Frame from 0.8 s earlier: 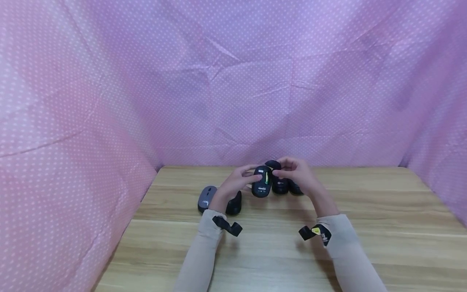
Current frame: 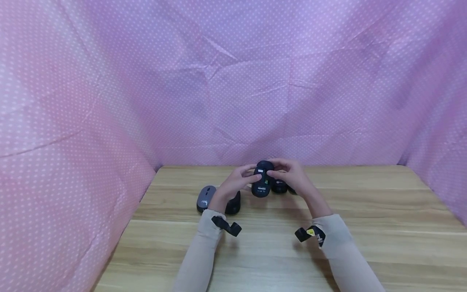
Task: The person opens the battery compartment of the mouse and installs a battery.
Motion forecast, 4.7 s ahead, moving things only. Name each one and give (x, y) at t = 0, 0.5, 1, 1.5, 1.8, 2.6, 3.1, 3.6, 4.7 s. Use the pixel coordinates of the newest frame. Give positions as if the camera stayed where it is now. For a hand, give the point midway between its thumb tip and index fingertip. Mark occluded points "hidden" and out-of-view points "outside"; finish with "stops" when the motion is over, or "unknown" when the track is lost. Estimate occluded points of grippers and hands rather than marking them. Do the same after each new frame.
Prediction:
black wireless mouse: (261, 181) (260, 177) (260, 175) (260, 175) (260, 175) (270, 171) (279, 170) (288, 171) (315, 176)
left hand: (259, 171) (258, 167) (257, 165) (257, 165) (257, 165) (263, 171) (272, 171) (285, 169) (313, 177)
right hand: (266, 168) (263, 166) (264, 168) (264, 169) (264, 169) (276, 170) (285, 170) (294, 172) (320, 178)

